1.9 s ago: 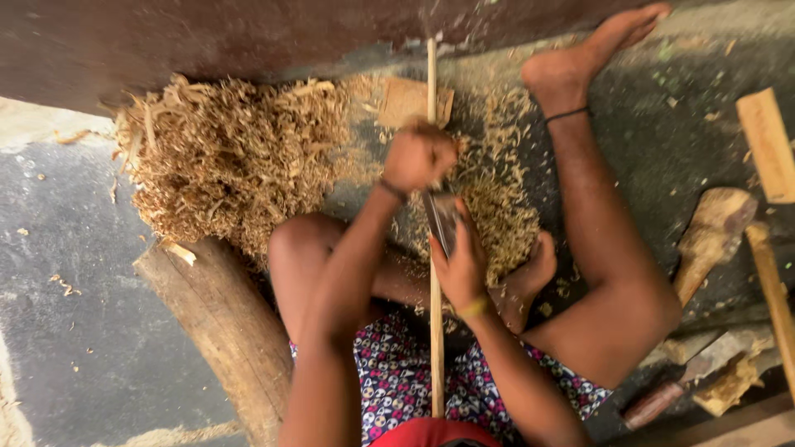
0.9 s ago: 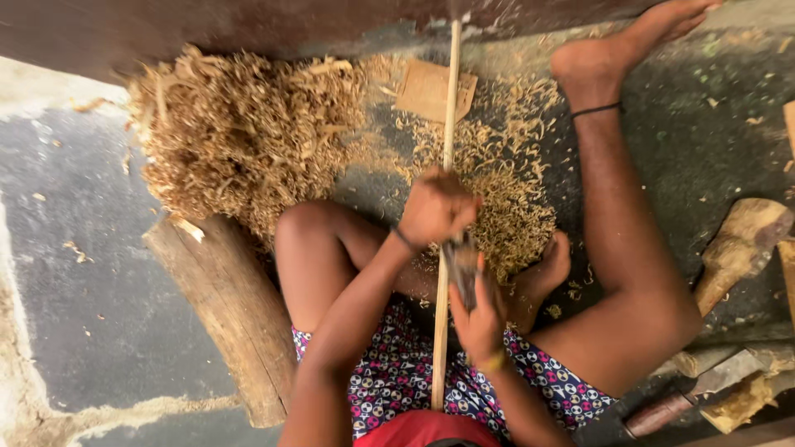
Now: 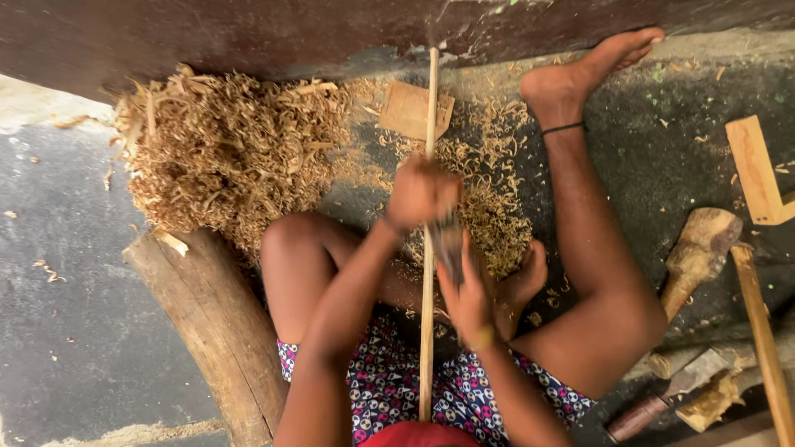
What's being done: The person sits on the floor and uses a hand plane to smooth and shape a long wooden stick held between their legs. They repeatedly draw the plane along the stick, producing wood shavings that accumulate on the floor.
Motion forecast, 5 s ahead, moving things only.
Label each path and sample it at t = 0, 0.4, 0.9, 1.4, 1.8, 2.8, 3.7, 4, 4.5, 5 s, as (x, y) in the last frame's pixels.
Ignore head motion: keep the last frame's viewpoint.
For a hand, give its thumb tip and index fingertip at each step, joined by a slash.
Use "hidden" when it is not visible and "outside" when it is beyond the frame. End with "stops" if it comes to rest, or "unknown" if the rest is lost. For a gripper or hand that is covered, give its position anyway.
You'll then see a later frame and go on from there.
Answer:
hand plane: (443, 236) (444, 208) (451, 246) (453, 211) (450, 265) (451, 232) (451, 244) (453, 162) (453, 263) (480, 277)
left hand: (460, 188)/(457, 180) (463, 143)/(456, 151) (461, 192)/(448, 205) (472, 152)/(463, 166) (462, 210)/(448, 224) (460, 171)/(448, 183) (458, 187)/(450, 198) (458, 93)/(452, 106) (464, 205)/(448, 202) (481, 238)/(490, 223)
right hand: (442, 267)/(468, 235) (438, 228)/(467, 190) (448, 274)/(472, 239) (446, 239)/(479, 204) (448, 292)/(471, 260) (449, 258)/(471, 227) (452, 268)/(477, 239) (457, 183)/(474, 144) (454, 283)/(472, 252) (507, 317)/(474, 288)

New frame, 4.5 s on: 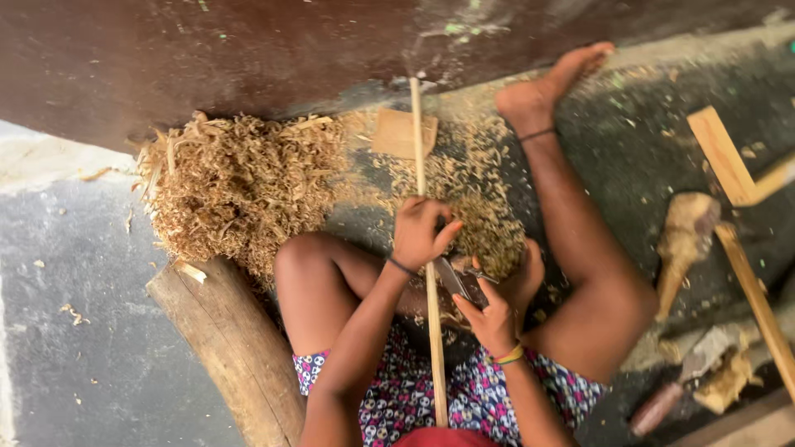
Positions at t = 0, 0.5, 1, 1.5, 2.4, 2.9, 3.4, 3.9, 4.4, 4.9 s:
hand plane: (456, 277) (483, 288) (488, 298) (503, 297) (516, 299) (510, 295) (481, 297) (479, 307) (481, 312) (460, 330)
left hand: (459, 219)/(445, 219) (479, 248)/(486, 234) (480, 259)/(480, 245) (489, 284)/(494, 265) (466, 303)/(439, 283) (455, 307)/(435, 281) (444, 298)/(440, 286) (450, 298)/(443, 294) (437, 301)/(433, 290) (474, 300)/(462, 271)
right hand: (459, 297)/(472, 266) (513, 325)/(479, 300) (519, 335)/(469, 310) (532, 341)/(475, 307) (544, 343)/(489, 301) (537, 340)/(488, 294) (501, 343)/(473, 317) (488, 353)/(468, 316) (481, 359)/(476, 322) (456, 355)/(475, 326)

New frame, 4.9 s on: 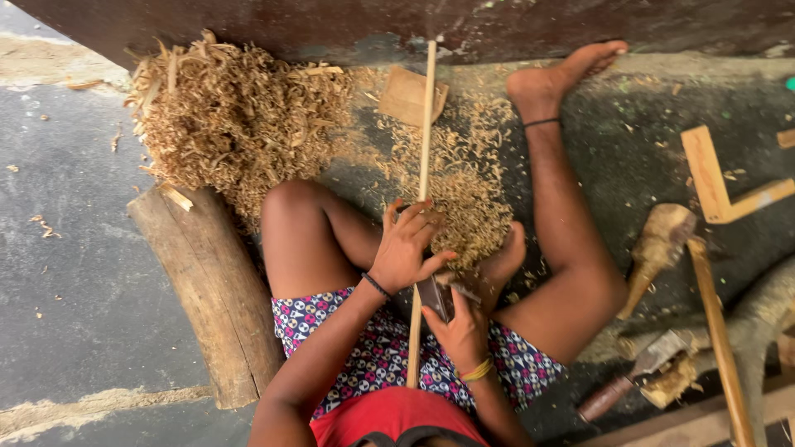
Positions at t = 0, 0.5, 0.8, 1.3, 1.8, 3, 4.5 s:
hand plane: (434, 283) (428, 287) (432, 281) (435, 311) (446, 159) (442, 227) (439, 237)
left hand: (452, 252)/(445, 222) (440, 246)/(435, 238) (439, 242)/(436, 234) (440, 269)/(435, 264) (458, 108)/(452, 106) (458, 182)/(453, 183) (443, 198)/(434, 200)
right hand: (425, 309)/(447, 283) (423, 317)/(446, 286) (424, 314)/(446, 282) (430, 337)/(448, 311) (442, 180)/(456, 158) (440, 255)/(452, 236) (437, 263)/(456, 232)

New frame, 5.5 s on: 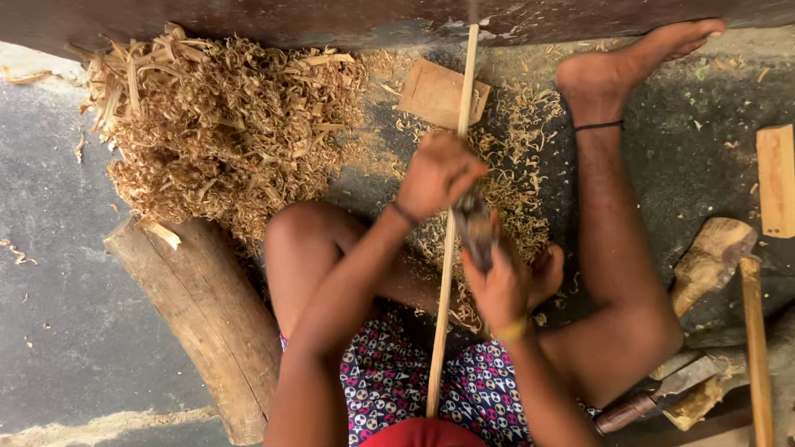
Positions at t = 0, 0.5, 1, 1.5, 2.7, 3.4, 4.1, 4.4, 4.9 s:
hand plane: (472, 223) (467, 249) (475, 232) (468, 258) (451, 300) (451, 290) (467, 254) (463, 242) (487, 269)
left hand: (481, 170)/(475, 173) (483, 198)/(481, 200) (485, 184)/(480, 183) (495, 208)/(485, 207) (471, 259)/(465, 254) (455, 244)/(449, 240) (477, 204)/(473, 204) (471, 190)/(462, 191) (418, 210)/(400, 195)
right hand: (466, 252)/(490, 218) (461, 281)/(474, 266) (466, 266)/(478, 249) (458, 286)/(473, 275) (443, 323)/(460, 309) (449, 314)/(470, 283) (458, 281)/(478, 250) (457, 265)/(475, 236) (493, 300)/(497, 268)

